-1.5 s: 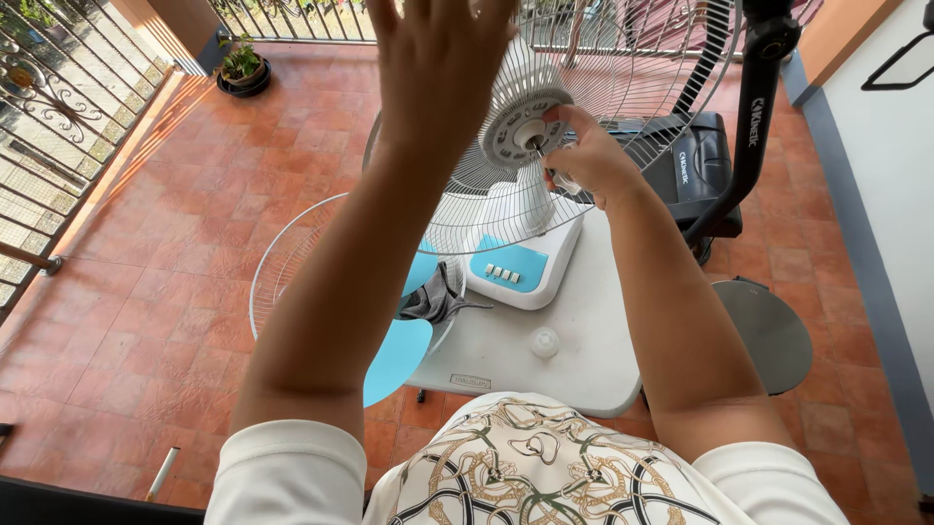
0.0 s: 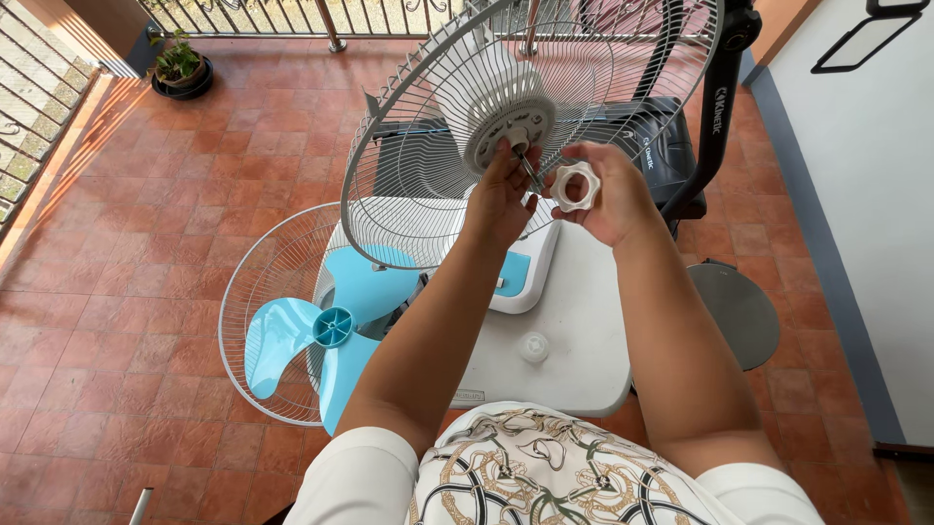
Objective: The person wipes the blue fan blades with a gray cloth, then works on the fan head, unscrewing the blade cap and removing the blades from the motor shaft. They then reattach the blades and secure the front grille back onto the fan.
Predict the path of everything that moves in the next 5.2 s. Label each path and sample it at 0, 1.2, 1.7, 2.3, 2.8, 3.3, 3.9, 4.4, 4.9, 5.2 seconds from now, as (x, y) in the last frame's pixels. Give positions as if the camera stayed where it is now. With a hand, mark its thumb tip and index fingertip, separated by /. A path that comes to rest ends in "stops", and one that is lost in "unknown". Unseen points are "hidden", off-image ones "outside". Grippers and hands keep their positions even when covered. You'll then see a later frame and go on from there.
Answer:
white wire rear fan grille: (528, 109) (536, 118) (542, 107) (544, 107) (548, 107) (551, 103) stops
white plastic ring nut: (575, 187) (546, 169) (539, 154) (531, 154) (532, 156) (533, 157) (540, 160) (539, 157) stops
left hand: (500, 143)/(526, 147) (513, 137)/(537, 141) (514, 146)/(534, 139) (504, 156)/(531, 151) (506, 148)/(536, 153) (509, 145)/(539, 155) (516, 145)/(547, 169) (518, 143)/(547, 153) (519, 141)/(548, 152) (518, 135)/(545, 143)
right hand: (584, 155)/(566, 152) (517, 183)/(571, 152) (516, 172)/(550, 135) (508, 170)/(548, 132) (503, 173)/(549, 137) (508, 172)/(549, 133) (506, 178)/(554, 141) (514, 175)/(557, 139) (511, 170)/(561, 143) (512, 179)/(561, 138)

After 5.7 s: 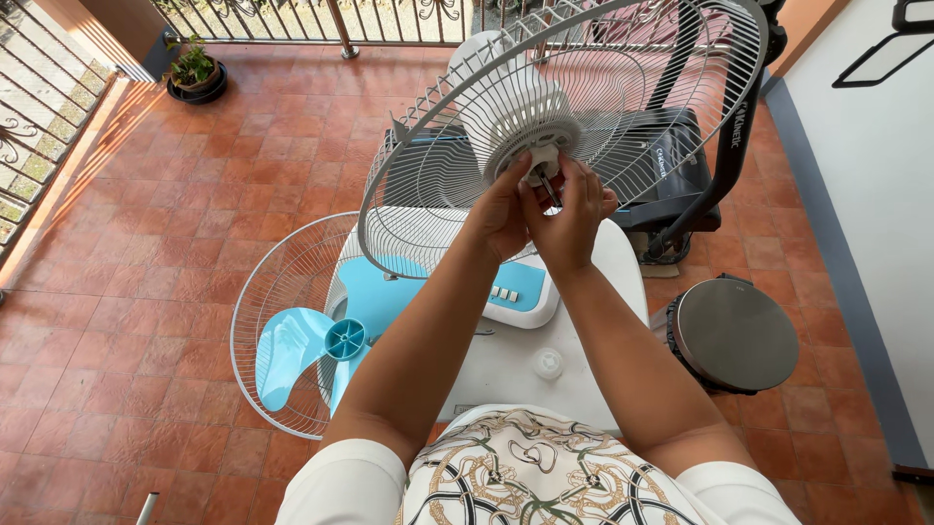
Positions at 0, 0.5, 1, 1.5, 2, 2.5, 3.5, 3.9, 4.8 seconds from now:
white plastic ring nut: (541, 163) (537, 167) (539, 168) (538, 165) (530, 171) (523, 170) (539, 162) stops
left hand: (524, 154)/(548, 160) (522, 154)/(544, 161) (519, 156)/(547, 160) (522, 172)/(543, 190) (268, 187)/(283, 187) (447, 122)/(462, 111) (496, 47)/(510, 35) (486, 42)/(496, 42) (526, 42)/outside
right hand: (523, 186)/(562, 155) (516, 187)/(553, 153) (516, 186)/(551, 151) (510, 182)/(554, 156) (510, 186)/(549, 152) (508, 182)/(541, 142) (520, 178)/(559, 136) (526, 179)/(557, 136) (522, 181)/(553, 142)

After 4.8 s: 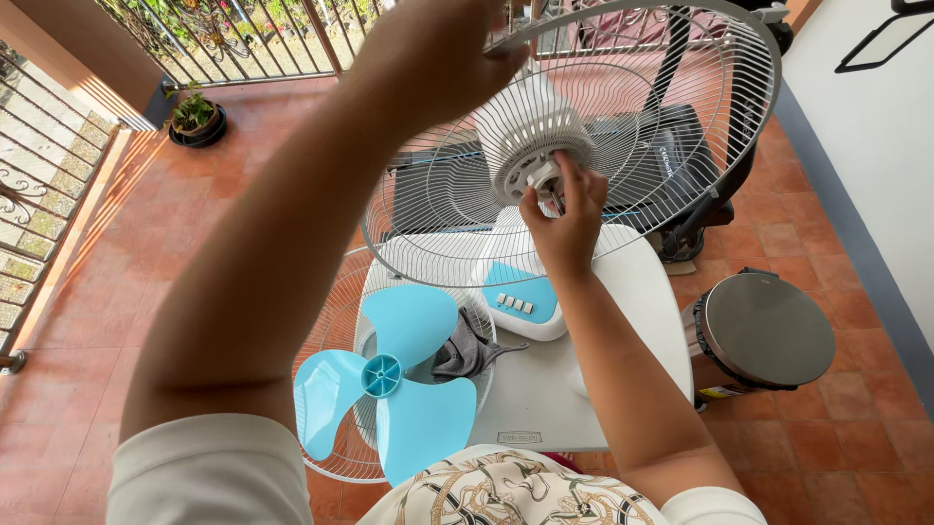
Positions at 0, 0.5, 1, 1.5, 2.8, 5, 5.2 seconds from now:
white wire rear fan grille: (562, 143) (572, 147) (557, 150) (548, 147) (537, 157) (554, 180) (549, 178)
white plastic ring nut: (544, 178) (552, 181) (553, 196) (553, 213) (552, 212) (563, 257) (551, 252)
left hand: (524, 59)/(519, 1) (505, 201)/(534, 217) (492, 175)/(533, 184) (506, 169)/(535, 177) (536, 184)/(541, 179) (548, 199)/(564, 213) (542, 193)/(562, 206)
right hand: (530, 194)/(558, 152) (535, 195)/(560, 155) (541, 210)/(558, 173) (578, 200)/(569, 193) (574, 27)/(571, 20) (651, 71)/(654, 68) (655, 60)/(651, 60)

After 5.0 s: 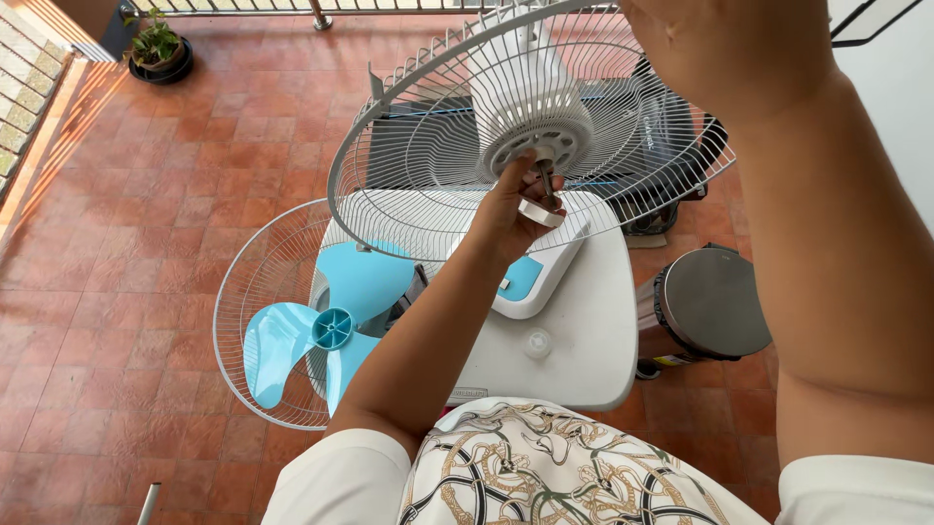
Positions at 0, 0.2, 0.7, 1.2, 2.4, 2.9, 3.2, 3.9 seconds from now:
white wire rear fan grille: (537, 131) (533, 128) (529, 121) (520, 120) (576, 118) (594, 128) (599, 119) (599, 101)
white plastic ring nut: (540, 214) (528, 208) (530, 213) (534, 213) (523, 219) (516, 214) hidden hidden
left hand: (530, 153)/(545, 169) (524, 146)/(544, 162) (523, 150)/(552, 158) (509, 139)/(549, 158) (555, 156)/(557, 170) (533, 136)/(537, 154) (631, 137)/(633, 74) outside
right hand: (647, 17)/(650, 13) (652, 3)/(648, 1) outside outside (558, 156)/(562, 152) (574, 155)/(582, 153) (562, 150)/(590, 130) (567, 139)/(587, 131)

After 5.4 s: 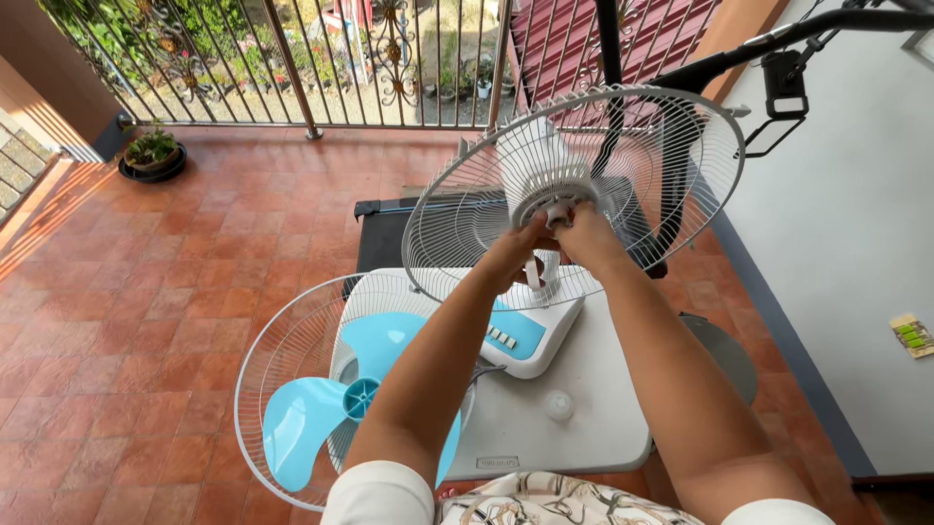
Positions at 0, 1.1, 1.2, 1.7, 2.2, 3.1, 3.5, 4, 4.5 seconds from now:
white plastic ring nut: (531, 271) (539, 256) (541, 257) (550, 254) (547, 253) (566, 257) (557, 244) (556, 226) (550, 228)
right hand: (555, 219)/(568, 213) (589, 233)/(592, 234) (567, 267)/(587, 261) (551, 267)/(555, 250) (534, 254)/(555, 241) (570, 255)/(578, 236) (548, 257)/(577, 234) (537, 238)/(574, 219) (553, 245)/(563, 230)

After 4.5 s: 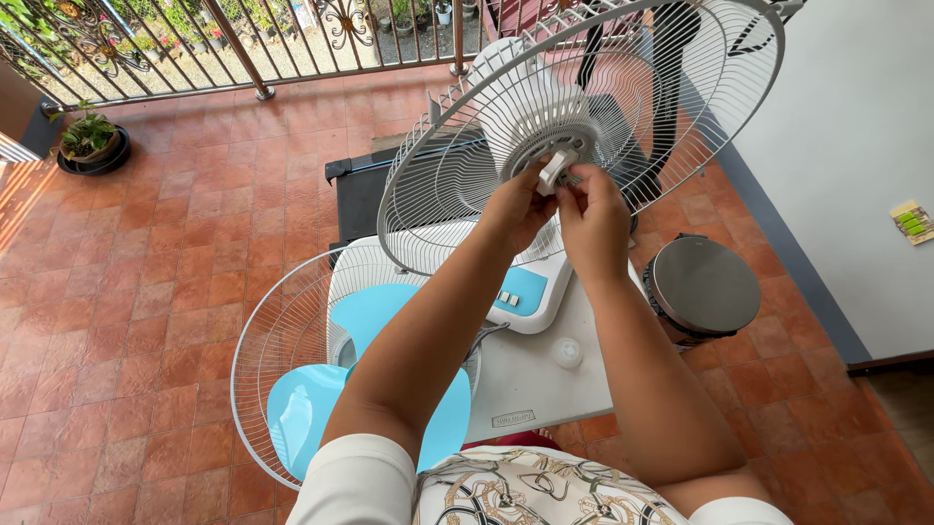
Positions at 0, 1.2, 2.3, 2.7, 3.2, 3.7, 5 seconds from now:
left hand: (541, 164)/(556, 162) (548, 157)/(559, 169) (547, 160)/(550, 172) (543, 155)/(549, 169) (544, 160)/(548, 171) (543, 159)/(548, 171) (541, 161)/(552, 183)
right hand: (562, 190)/(572, 172) (566, 192)/(581, 166) (562, 192)/(579, 164) (562, 194)/(569, 154) (562, 191)/(569, 153) (561, 192)/(569, 152) (560, 192)/(577, 155)

